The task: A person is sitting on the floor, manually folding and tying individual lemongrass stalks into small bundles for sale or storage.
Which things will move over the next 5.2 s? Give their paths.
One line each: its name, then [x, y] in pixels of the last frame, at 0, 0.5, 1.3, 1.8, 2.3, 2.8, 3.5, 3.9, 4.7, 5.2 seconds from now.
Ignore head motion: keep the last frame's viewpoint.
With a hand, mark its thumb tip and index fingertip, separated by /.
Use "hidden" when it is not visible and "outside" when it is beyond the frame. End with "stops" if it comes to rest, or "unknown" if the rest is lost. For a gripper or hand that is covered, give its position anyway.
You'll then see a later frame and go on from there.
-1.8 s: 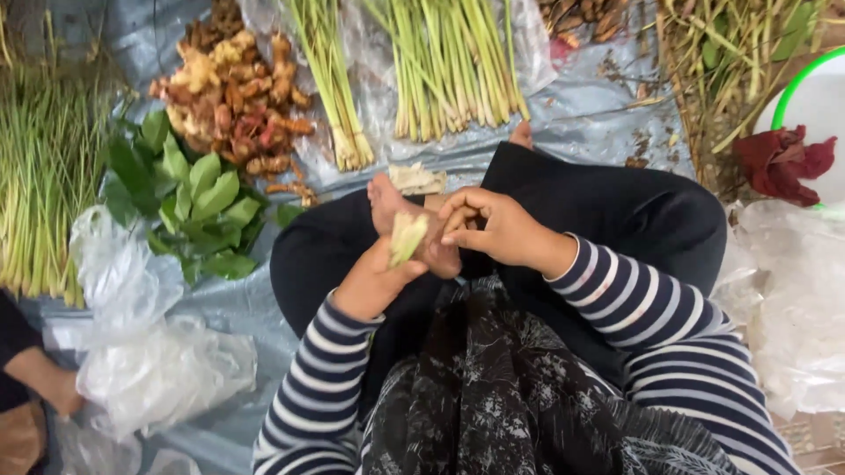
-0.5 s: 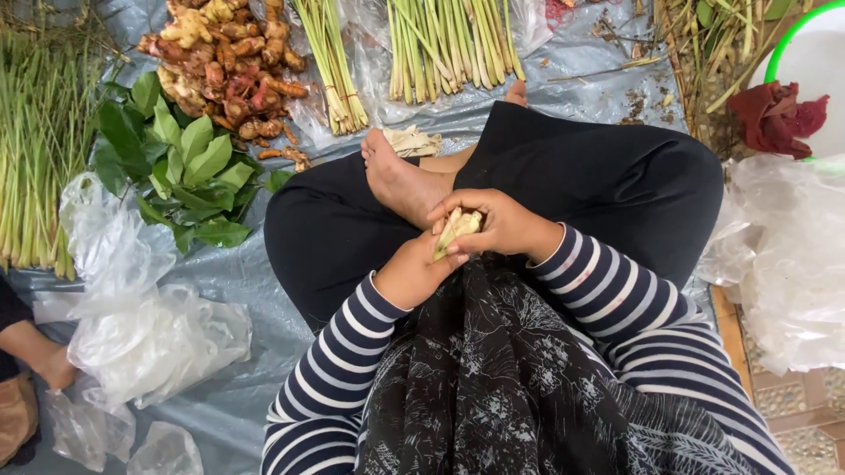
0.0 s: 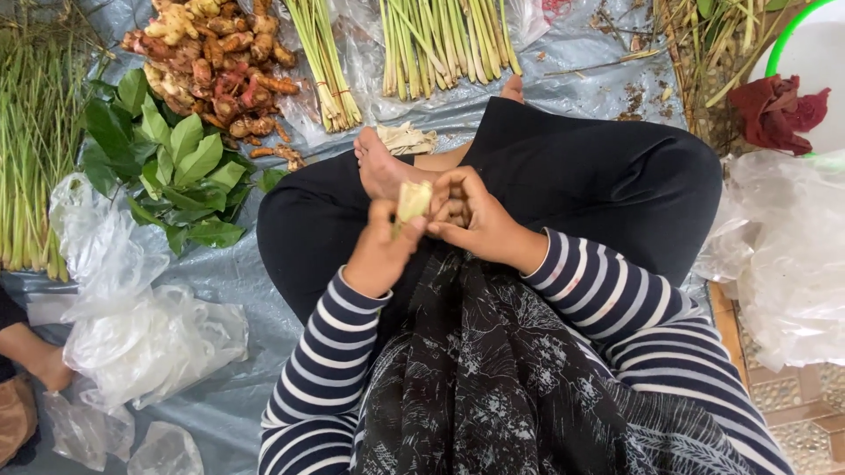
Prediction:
lemongrass bundle: [412, 206] [409, 212] [414, 215] [407, 216] [441, 236] [329, 278] [271, 166] [308, 151] [338, 160] [316, 113]
left hand: [419, 218]/[406, 210] [409, 229]/[412, 224] [408, 230]/[417, 225] [411, 230]/[415, 227] [434, 251]/[425, 242] [433, 253]/[416, 234] [357, 175]/[371, 199] [362, 165]/[382, 192] [332, 170]/[371, 167] [311, 107]/[319, 84]
right hand: [432, 226]/[439, 183] [428, 230]/[422, 232] [446, 245]/[455, 251] [459, 212]/[445, 176] [450, 239]/[442, 198] [436, 246]/[428, 224] [424, 259]/[423, 241] [430, 227]/[410, 240] [365, 137]/[376, 192] [413, 221]/[405, 216]

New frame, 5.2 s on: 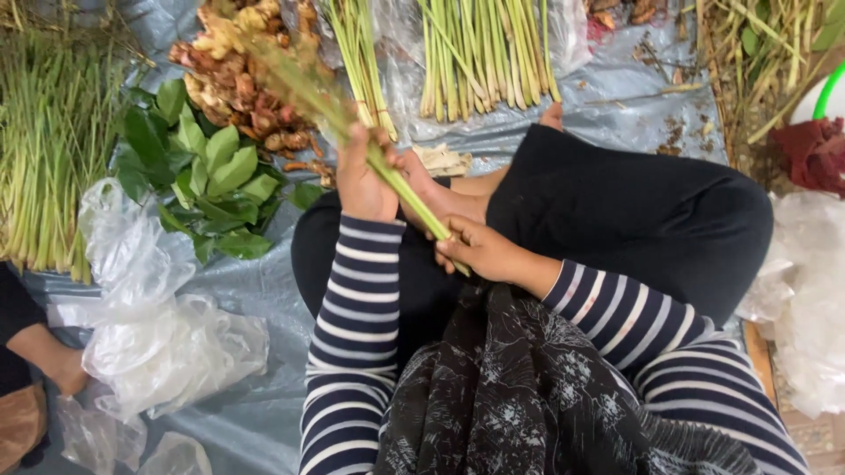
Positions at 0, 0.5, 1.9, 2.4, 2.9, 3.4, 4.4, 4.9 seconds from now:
lemongrass bundle: [354, 139] outside outside outside stops
lemongrass bundle: hidden hidden hidden hidden [428, 4] outside [428, 42] [400, 4]
left hand: [347, 131]/[354, 107] [289, 84]/[291, 85] [378, 94]/[382, 94] [429, 84]/[419, 78] [429, 75]/[417, 73] [431, 50]/[438, 57] [447, 92]/[443, 92] [423, 91]/[420, 94]
right hand: [440, 245]/[432, 238] [375, 90]/[383, 51] [470, 77]/[477, 71] [537, 108]/[532, 101] [497, 112]/[496, 111] [490, 123]/[489, 112] [485, 90]/[484, 90] [475, 125]/[481, 120]

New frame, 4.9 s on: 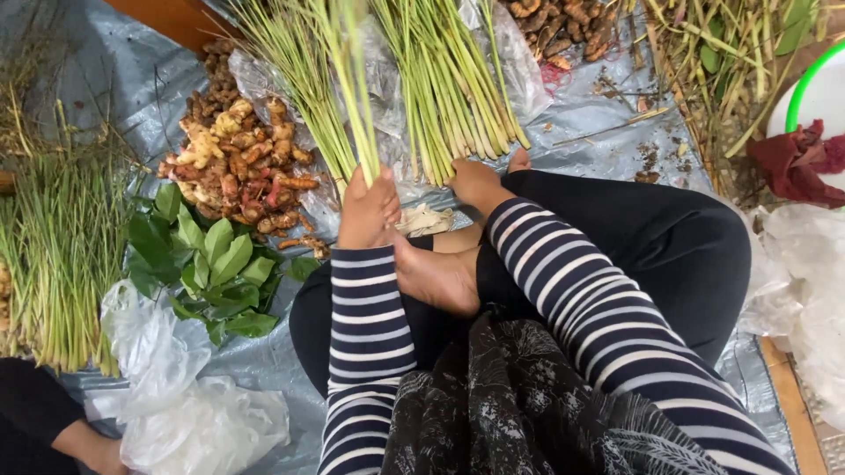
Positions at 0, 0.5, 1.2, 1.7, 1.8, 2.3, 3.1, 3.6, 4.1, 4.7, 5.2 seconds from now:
lemongrass bundle: [354, 99] [262, 130] [381, 80] [383, 96] [374, 94] [379, 89] [311, 106] [317, 119] [392, 103] stops
left hand: [388, 170]/[387, 173] [320, 175]/[348, 178] [404, 140]/[400, 153] [410, 147]/[394, 141] [407, 146]/[388, 140] [402, 140]/[387, 126] [344, 143]/[350, 124] [364, 177]/[376, 163] [417, 160]/[424, 149] stops
right hand: [450, 178]/[456, 171] [441, 136]/[446, 127] [438, 165]/[440, 160] [542, 63]/[529, 43] [634, 48]/[607, 29] [425, 131]/[414, 111] [522, 75]/[515, 71] [439, 190]/[443, 188] [501, 142]/[515, 135] [482, 154]/[495, 140] [478, 147]/[487, 133]

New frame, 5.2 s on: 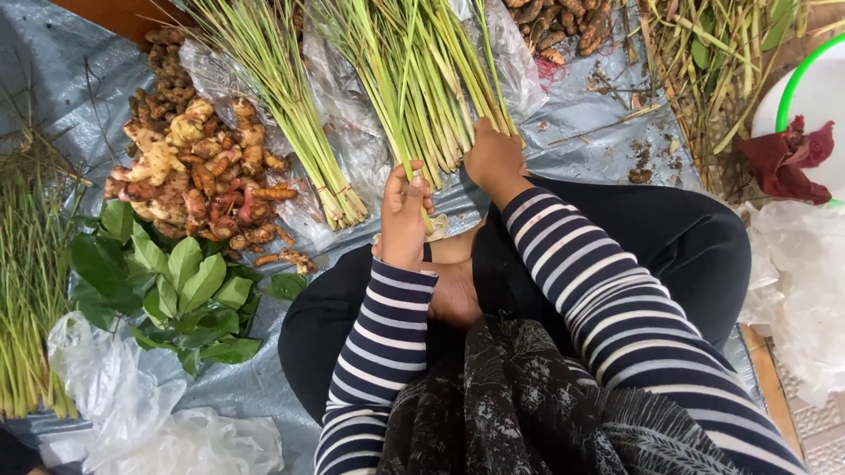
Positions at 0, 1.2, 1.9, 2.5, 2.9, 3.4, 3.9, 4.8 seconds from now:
lemongrass bundle: [389, 116] [364, 99] [368, 136] [258, 142] [223, 129] [247, 123] [241, 125] [234, 129]
left hand: [416, 178]/[422, 163] [401, 165]/[405, 154] [396, 192]/[398, 165] [318, 197]/[330, 177] [292, 167]/[304, 155] [304, 161]/[316, 157] stops
right hand: [473, 152]/[481, 136] [458, 103]/[463, 104] [442, 234]/[444, 242] [387, 242]/[395, 240] [406, 177]/[413, 172] [405, 172]/[416, 158] [391, 169]/[402, 153] [391, 174]/[398, 158]

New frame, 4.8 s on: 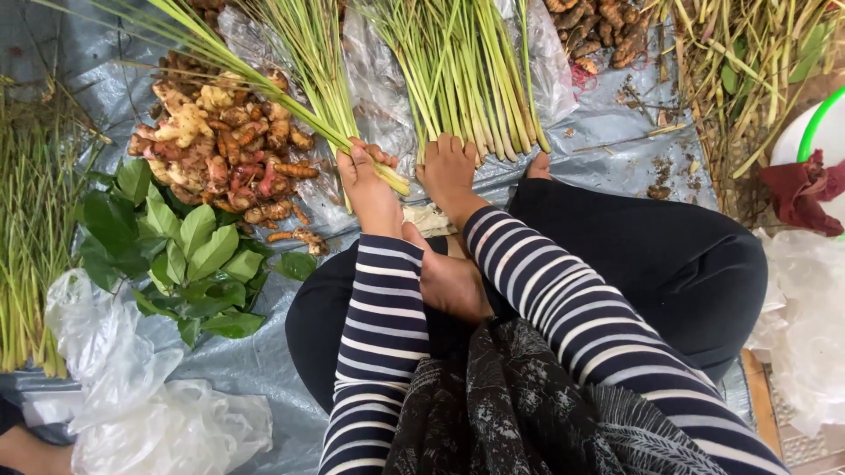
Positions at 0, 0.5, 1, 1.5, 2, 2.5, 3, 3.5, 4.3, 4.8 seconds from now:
lemongrass bundle: [291, 106] [324, 105] [353, 109] [286, 108] [305, 106] [354, 101] [310, 214] [332, 387] [432, 382] [448, 429]
left hand: [355, 148]/[367, 145] [369, 148]/[382, 147] [382, 151]/[397, 151] [337, 151]/[353, 147] [346, 139]/[365, 144] [391, 140]/[403, 138] [380, 225]/[415, 237] [393, 360]/[426, 361] [455, 372]/[449, 368] [459, 359]/[467, 384]
right hand: [427, 171]/[438, 155] [435, 190]/[441, 170] [428, 203]/[429, 186] [504, 117]/[501, 115] [443, 159]/[454, 166] [460, 194]/[457, 184] [498, 229]/[464, 217] [463, 289]/[454, 298] [481, 385]/[443, 308] [481, 353]/[434, 347]

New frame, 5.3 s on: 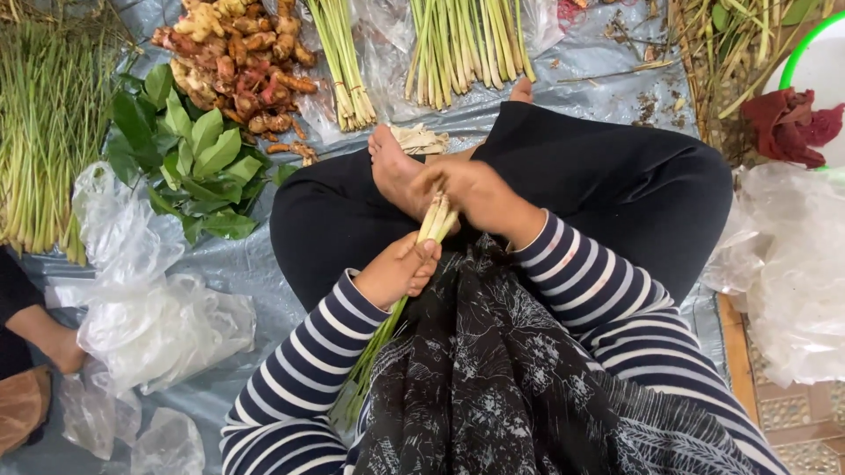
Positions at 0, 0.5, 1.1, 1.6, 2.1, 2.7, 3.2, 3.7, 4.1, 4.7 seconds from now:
lemongrass bundle: [407, 284] [402, 293] [411, 236] [393, 251] [358, 253] [354, 248] [366, 235] [401, 220] [399, 226] [436, 244]
red rubber band: hidden hidden hidden hidden hidden hidden outside [433, 214] [424, 239] [453, 253]
left hand: [431, 240]/[439, 255] [431, 244]/[437, 262] [414, 243]/[404, 245] [393, 266]/[382, 264] [358, 264]/[345, 255] [354, 260]/[344, 250] [365, 246]/[377, 251] [436, 229]/[423, 223] [417, 226]/[412, 223] [445, 258]/[435, 261]
right hand: [438, 184]/[417, 188] [411, 218]/[434, 235] [414, 197]/[430, 218] [422, 205]/[381, 142] [596, 13]/[588, 22] outside outside [438, 216]/[434, 198] [447, 235]/[443, 252] [458, 263]/[426, 206]

